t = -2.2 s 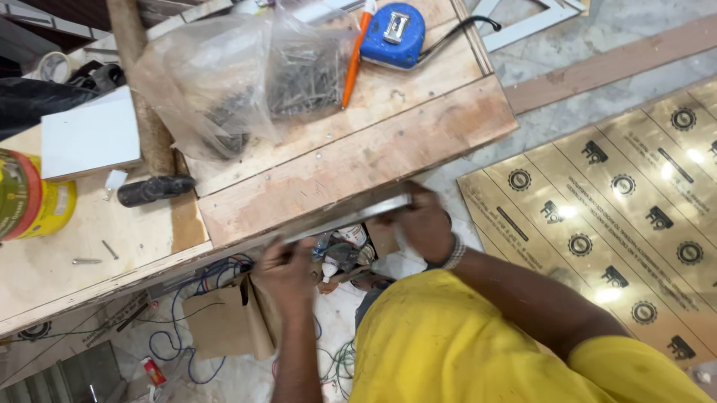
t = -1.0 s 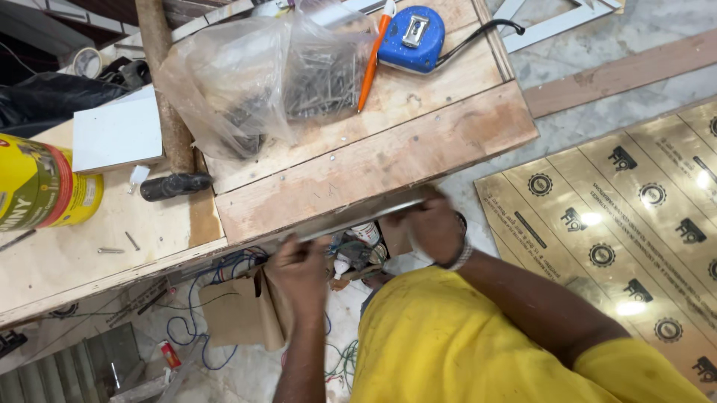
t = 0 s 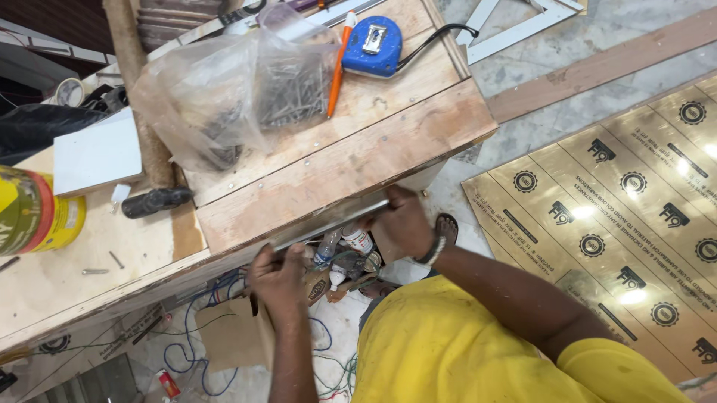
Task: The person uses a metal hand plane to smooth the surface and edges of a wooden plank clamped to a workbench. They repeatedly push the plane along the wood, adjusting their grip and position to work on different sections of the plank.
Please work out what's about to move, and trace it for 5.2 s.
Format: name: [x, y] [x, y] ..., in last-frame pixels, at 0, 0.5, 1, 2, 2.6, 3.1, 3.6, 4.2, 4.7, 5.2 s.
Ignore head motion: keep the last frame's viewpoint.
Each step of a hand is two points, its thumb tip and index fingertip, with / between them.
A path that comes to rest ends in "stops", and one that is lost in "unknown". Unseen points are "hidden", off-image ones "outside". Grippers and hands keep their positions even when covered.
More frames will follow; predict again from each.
metal hand plane: [330, 219] [502, 133] [289, 237] [313, 217] [503, 124] [311, 214] [434, 170] [320, 206] [433, 167] [404, 183]
left hand: [303, 239]/[294, 238] [461, 174]/[450, 173] [265, 257]/[259, 255] [287, 241]/[278, 237] [460, 166]/[452, 170] [284, 236]/[278, 229] [393, 201]/[387, 199] [290, 235]/[283, 232] [396, 193]/[391, 190] [364, 211]/[358, 209]
right hand: [379, 206]/[364, 199] [532, 130]/[525, 125] [338, 224]/[328, 221] [361, 205]/[350, 200] [532, 118]/[523, 114] [360, 206]/[352, 200] [467, 159]/[456, 157] [363, 201]/[356, 194] [471, 155]/[463, 148] [442, 180]/[431, 169]

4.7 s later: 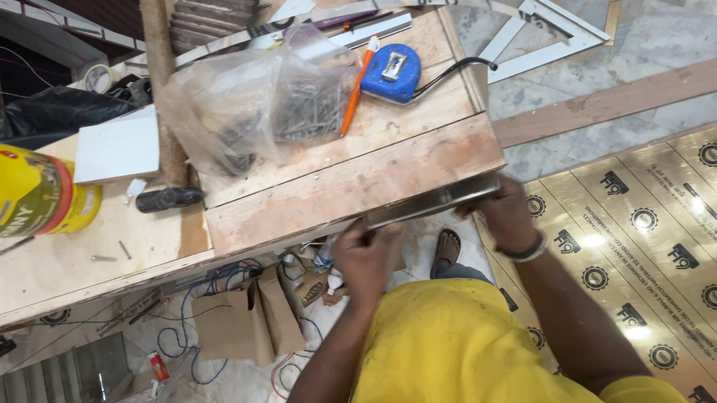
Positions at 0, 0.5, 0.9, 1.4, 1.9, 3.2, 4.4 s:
metal hand plane: [434, 201] [404, 214] [307, 240] [568, 157] [511, 199] [383, 227] [304, 227]
left hand: [395, 225]/[390, 221] [361, 237]/[356, 235] [277, 261]/[268, 251] [497, 198]/[488, 197] [343, 235]/[395, 189] [183, 287]/[218, 244] [281, 249]/[273, 238]
right hand: [473, 193]/[464, 186] [442, 214]/[432, 203] [353, 233]/[342, 231] [587, 158]/[580, 154] [534, 205]/[531, 190] [411, 218]/[403, 212] [335, 231]/[327, 211]

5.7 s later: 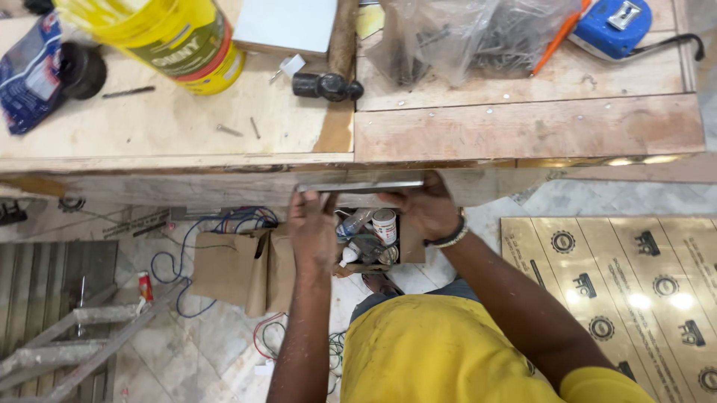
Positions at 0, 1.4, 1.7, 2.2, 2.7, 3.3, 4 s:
metal hand plane: [361, 182] [402, 185] [387, 187] [629, 194] [442, 191] [539, 188] [376, 183]
left hand: [313, 192]/[315, 177] [371, 204]/[359, 184] [363, 200]/[349, 178] [609, 225]/[590, 194] [411, 212]/[398, 204] [511, 209]/[485, 179] [339, 190]/[340, 186]
right hand: [409, 201]/[410, 172] [447, 206]/[444, 174] [434, 204]/[431, 175] [681, 192]/[663, 188] [480, 208]/[481, 184] [574, 192]/[573, 172] [423, 199]/[414, 170]

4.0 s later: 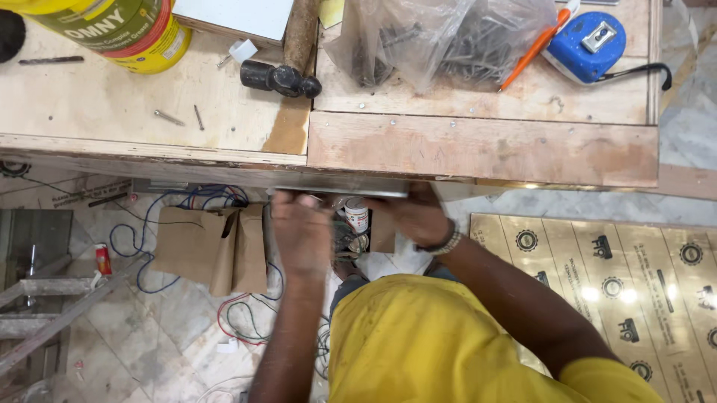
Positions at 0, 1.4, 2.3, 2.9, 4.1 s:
metal hand plane: [341, 186] [312, 188] [513, 213] [413, 206] [398, 201]
left hand: [296, 191]/[299, 185] [292, 215]/[277, 174] [486, 239]/[467, 193] [381, 213]/[376, 196] [386, 207]/[364, 183]
right hand: [392, 207]/[387, 174] [363, 198]/[356, 179] [536, 229]/[535, 209] [459, 228]/[468, 194] [434, 219]/[438, 189]

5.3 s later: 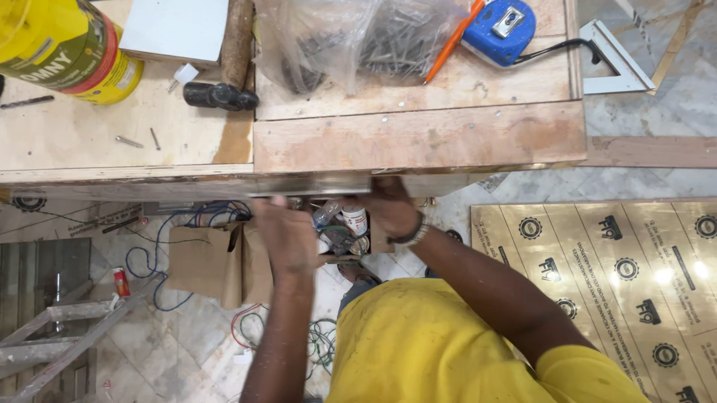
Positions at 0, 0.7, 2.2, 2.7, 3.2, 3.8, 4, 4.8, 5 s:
metal hand plane: [310, 187] [495, 189] [398, 194] [341, 189] [565, 183] [299, 184] [349, 189] [479, 199] [370, 187]
left hand: [294, 196]/[281, 180] [466, 225]/[435, 179] [370, 211]/[365, 208] [324, 199]/[321, 189] [572, 227]/[519, 168] [276, 191]/[256, 163] [339, 193]/[296, 170] [481, 218]/[447, 189] [377, 189]/[383, 175]
right hand: [357, 204]/[353, 179] [512, 199]/[510, 186] [432, 211]/[429, 189] [393, 207]/[393, 182] [617, 182]/[600, 184] [349, 194]/[343, 177] [393, 206]/[394, 182] [490, 221]/[498, 197] [390, 199]/[385, 187]

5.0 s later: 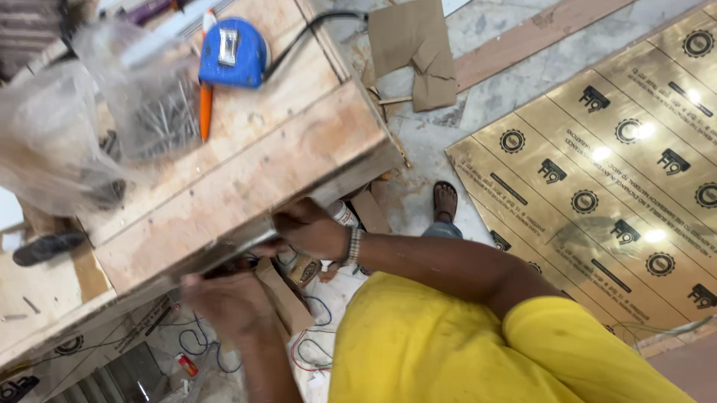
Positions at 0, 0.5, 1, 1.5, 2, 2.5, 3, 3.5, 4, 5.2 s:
metal hand plane: [226, 251] [323, 195] [471, 103] [523, 97] [475, 105] [459, 118] [410, 164] [333, 207] [213, 245] [330, 148]
left hand: [205, 268]/[212, 245] [300, 226]/[273, 219] [440, 143]/[404, 126] [374, 128]/[373, 113] [378, 145]/[376, 140] [293, 197]/[316, 157] [204, 265]/[219, 229] [273, 252]/[281, 230] [202, 266]/[200, 258] [281, 185]/[283, 176]
right hand: [276, 233]/[264, 226] [365, 189]/[360, 161] [529, 78]/[513, 84] [534, 95]/[537, 97] [490, 102]/[492, 102] [470, 115]/[470, 113] [434, 150]/[430, 146] [386, 162]/[368, 176] [237, 204]/[235, 219] [359, 109]/[363, 130]

